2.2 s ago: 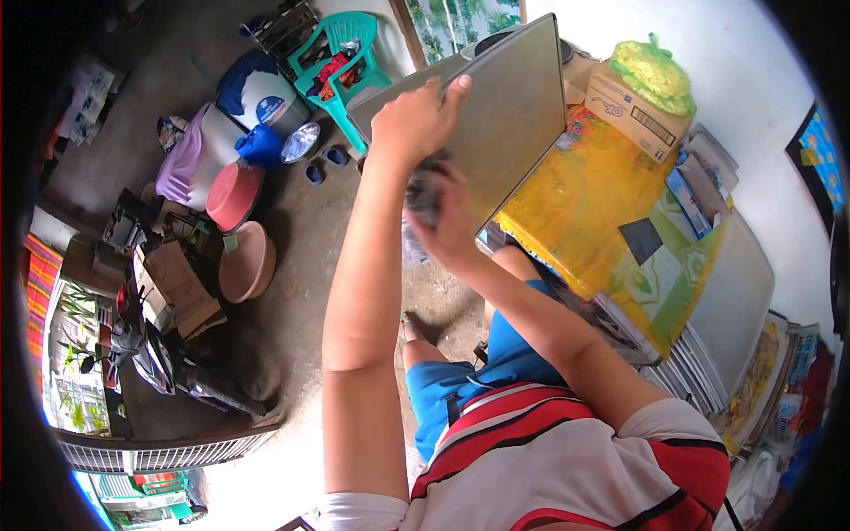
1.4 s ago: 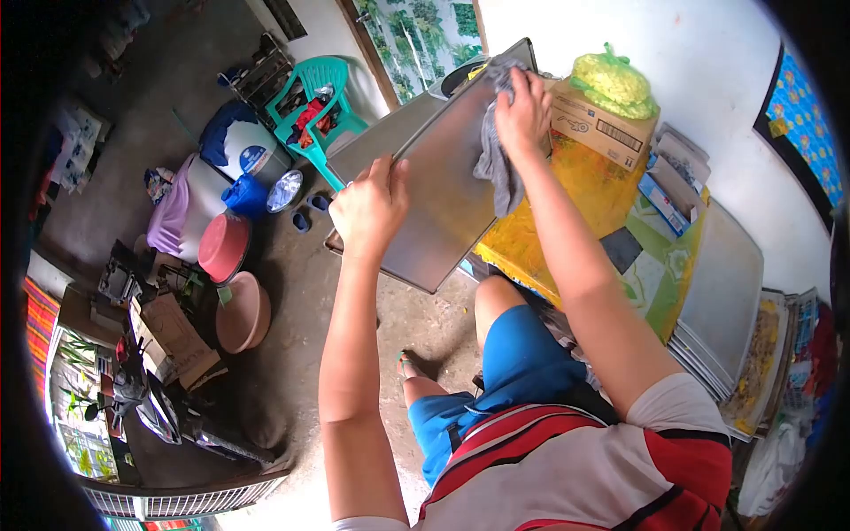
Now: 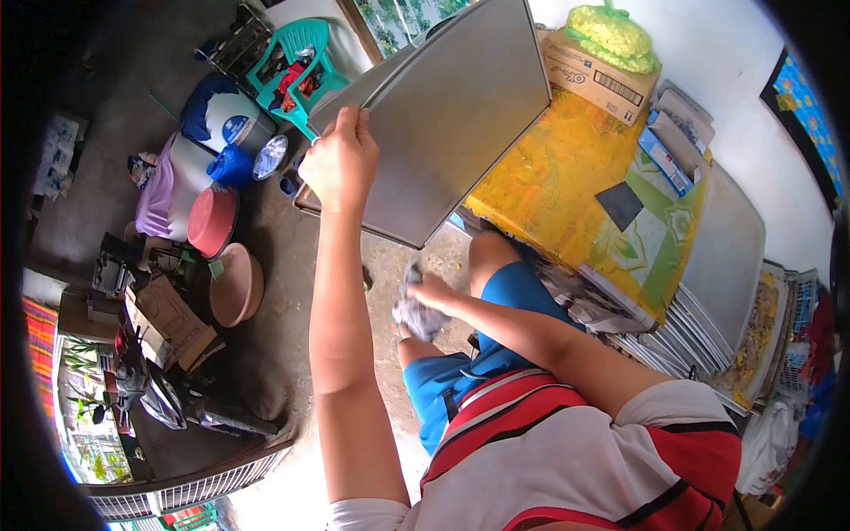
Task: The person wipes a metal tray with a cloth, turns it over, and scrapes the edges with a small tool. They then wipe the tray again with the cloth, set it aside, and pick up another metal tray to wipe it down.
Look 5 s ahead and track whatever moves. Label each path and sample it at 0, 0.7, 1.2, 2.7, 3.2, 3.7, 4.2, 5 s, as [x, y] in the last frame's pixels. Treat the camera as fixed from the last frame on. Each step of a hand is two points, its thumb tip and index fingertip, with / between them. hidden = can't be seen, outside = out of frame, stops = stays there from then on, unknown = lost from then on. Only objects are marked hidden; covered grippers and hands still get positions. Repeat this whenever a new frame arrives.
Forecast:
metal baking tray: [438, 126] [432, 120] [439, 116] [437, 109] [423, 124] [421, 131] [393, 83] [387, 91]
gray cloth: [417, 311] [496, 109] [439, 220] [447, 190] [509, 52] [527, 140] [409, 243] [441, 297]
left hand: [363, 114]/[353, 116] [372, 94]/[363, 96] [371, 91]/[361, 93] [351, 119]/[341, 127] [371, 139]/[341, 151] [361, 128]/[326, 140] [312, 74]/[284, 106] [350, 114]/[339, 121]
right hand: [408, 291]/[418, 287] [466, 104]/[503, 102] [433, 250]/[411, 246] [466, 181]/[472, 154] [468, 43]/[486, 33] [539, 102]/[546, 113] [399, 214]/[407, 217] [421, 282]/[422, 287]

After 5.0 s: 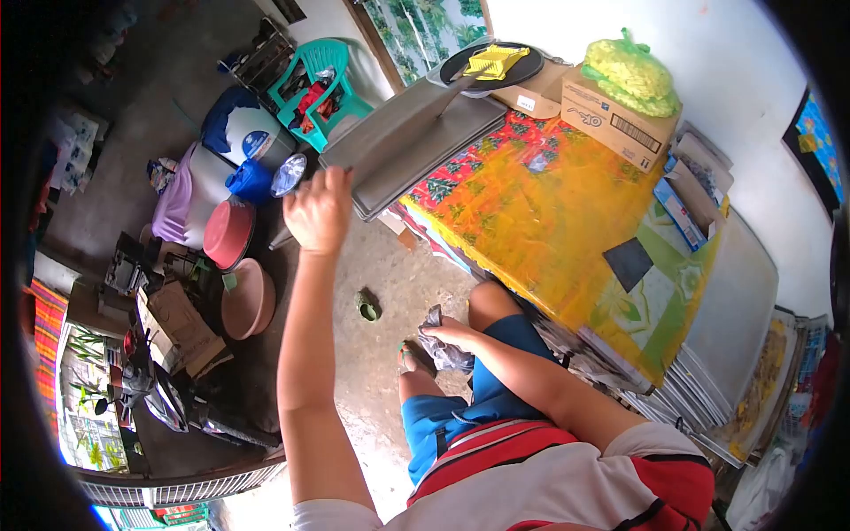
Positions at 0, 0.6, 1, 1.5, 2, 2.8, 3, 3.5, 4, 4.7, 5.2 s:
metal baking tray: [388, 146] [408, 151] [408, 141] stops
metal baking tray: [734, 312] [734, 312] [734, 312] [734, 312] [734, 312] [734, 312] [734, 312] [727, 307] [728, 308] [732, 326] [691, 278]
gray cloth: [442, 342] [439, 346] [439, 342] [439, 343] [432, 315] [538, 203] stops
left hand: [348, 173]/[335, 182] [411, 200]/[413, 183] [411, 185]/[405, 167] [369, 203]/[347, 213] [374, 212]/[353, 215] [552, 278]/[551, 266] [630, 317]/[628, 305] [692, 341]/[681, 325] [686, 339]/[680, 327] [676, 345]/[673, 339] [649, 279]/[660, 275]
right hand: [422, 330]/[423, 334] [416, 327]/[415, 335] [416, 322]/[417, 333] [416, 325]/[417, 336] [420, 287]/[423, 283] [669, 255]/[685, 246] [735, 328]/[748, 336] [749, 361]/[755, 375] [760, 358]/[756, 373] [762, 389]/[756, 392] [695, 364]/[684, 349]

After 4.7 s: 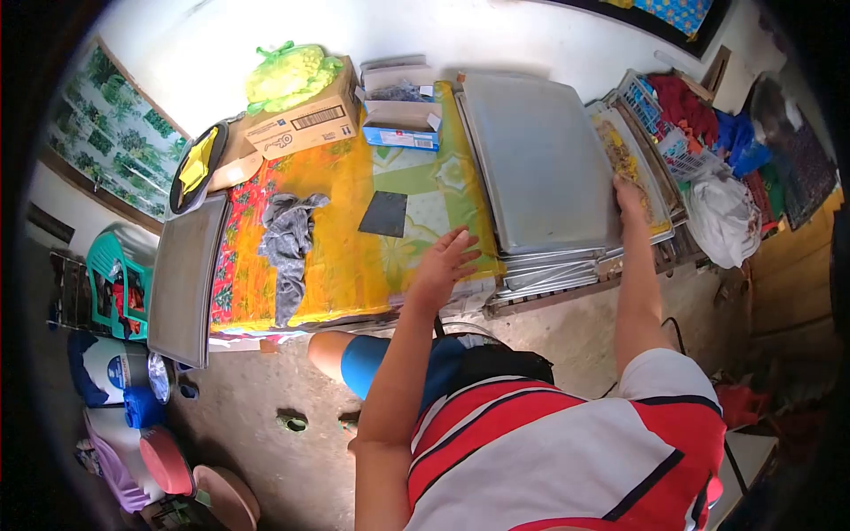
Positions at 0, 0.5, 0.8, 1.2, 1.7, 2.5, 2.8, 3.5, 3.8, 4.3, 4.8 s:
metal baking tray: [538, 162] [433, 174] [358, 205] [356, 253] [336, 287] [296, 353] [291, 359] [299, 342] [299, 344] [304, 342] [305, 340]
left hand: [461, 234]/[466, 229] [361, 222]/[382, 206] [253, 252]/[273, 232] [235, 305]/[253, 283] [233, 356]/[251, 331] [247, 455]/[252, 429] [247, 458]/[251, 432] [250, 435]/[255, 411] [252, 436]/[258, 413] [258, 434]/[262, 413] [259, 431]/[264, 410]
right hand: [614, 173]/[615, 180] [515, 224]/[496, 224] [465, 206]/[479, 212] [377, 106]/[380, 80] [367, 111]/[364, 109] [361, 145]/[362, 142] [381, 152]/[379, 151] [393, 109]/[393, 105] [386, 120]/[386, 113] [386, 150]/[387, 149] [386, 109]/[387, 103]

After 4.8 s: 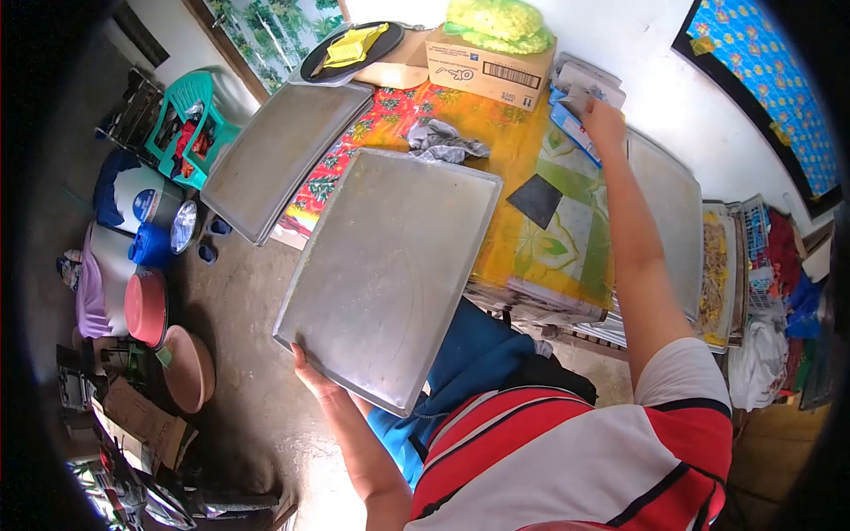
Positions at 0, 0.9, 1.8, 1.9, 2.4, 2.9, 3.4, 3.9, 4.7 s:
metal baking tray: [390, 273] [383, 255] [379, 246] stops
dark square scraper: [535, 200] [534, 204] [486, 170] [484, 170] [480, 168] [495, 146] [493, 151] [446, 155] [461, 133]
left hand: [293, 342]/[307, 322] [287, 315]/[302, 297] [348, 322]/[337, 310] [346, 324]/[332, 313] [347, 323]/[330, 312] [345, 322]/[336, 314] [342, 322]/[341, 315] [341, 320]/[344, 316] [364, 348]/[331, 330]
right hand: [586, 111]/[588, 106] [522, 205]/[555, 181] [480, 166]/[478, 152] [475, 165]/[479, 147] [470, 172]/[483, 137] [491, 137]/[495, 105] [482, 157]/[501, 121] [434, 168]/[444, 134] [450, 144]/[465, 108]

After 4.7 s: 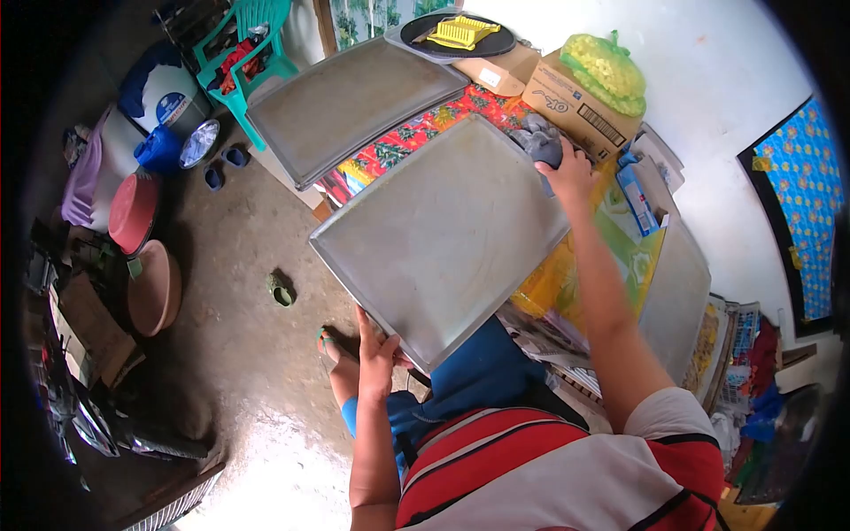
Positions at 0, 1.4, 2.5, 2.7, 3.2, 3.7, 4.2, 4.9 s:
dark square scraper: [547, 161] [468, 163] [438, 157] [505, 127] [498, 123] [371, 215] [400, 178] [429, 143]
left hand: [393, 338]/[356, 308] [393, 335]/[357, 308] [393, 332]/[358, 302] [392, 333]/[357, 306] [393, 331]/[358, 302] [395, 331]/[361, 305] [404, 327]/[368, 300] [405, 324]/[368, 297]
right hand: [537, 167]/[561, 140] [461, 172]/[474, 141] [439, 170]/[448, 138] [495, 136]/[514, 113] [488, 122]/[513, 105] [374, 234]/[373, 192] [399, 196]/[406, 159] [423, 160]/[433, 121]

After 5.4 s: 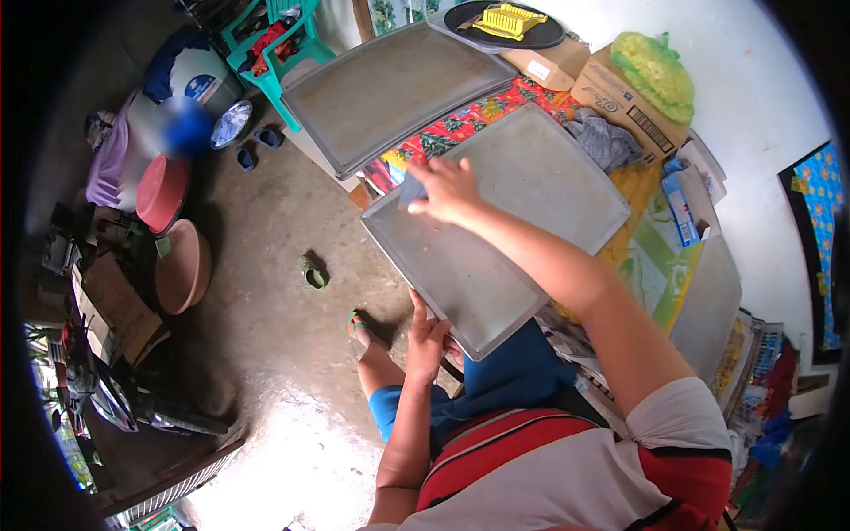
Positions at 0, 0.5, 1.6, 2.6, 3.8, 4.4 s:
metal baking tray: [494, 226] [494, 224] [500, 229] [513, 226] [514, 230] [516, 233]
dark square scraper: [412, 190] [413, 171] [557, 204] [377, 254] [572, 222] [575, 227]
left hand: [446, 322]/[408, 293] [445, 323]/[409, 291] [477, 349]/[447, 319] [475, 348]/[457, 322] [477, 350]/[470, 326] [476, 354]/[467, 329]
right hand: [415, 207]/[411, 166] [415, 191]/[414, 149] [547, 216]/[571, 195] [373, 277]/[383, 223] [569, 237]/[594, 207] [563, 242]/[590, 216]

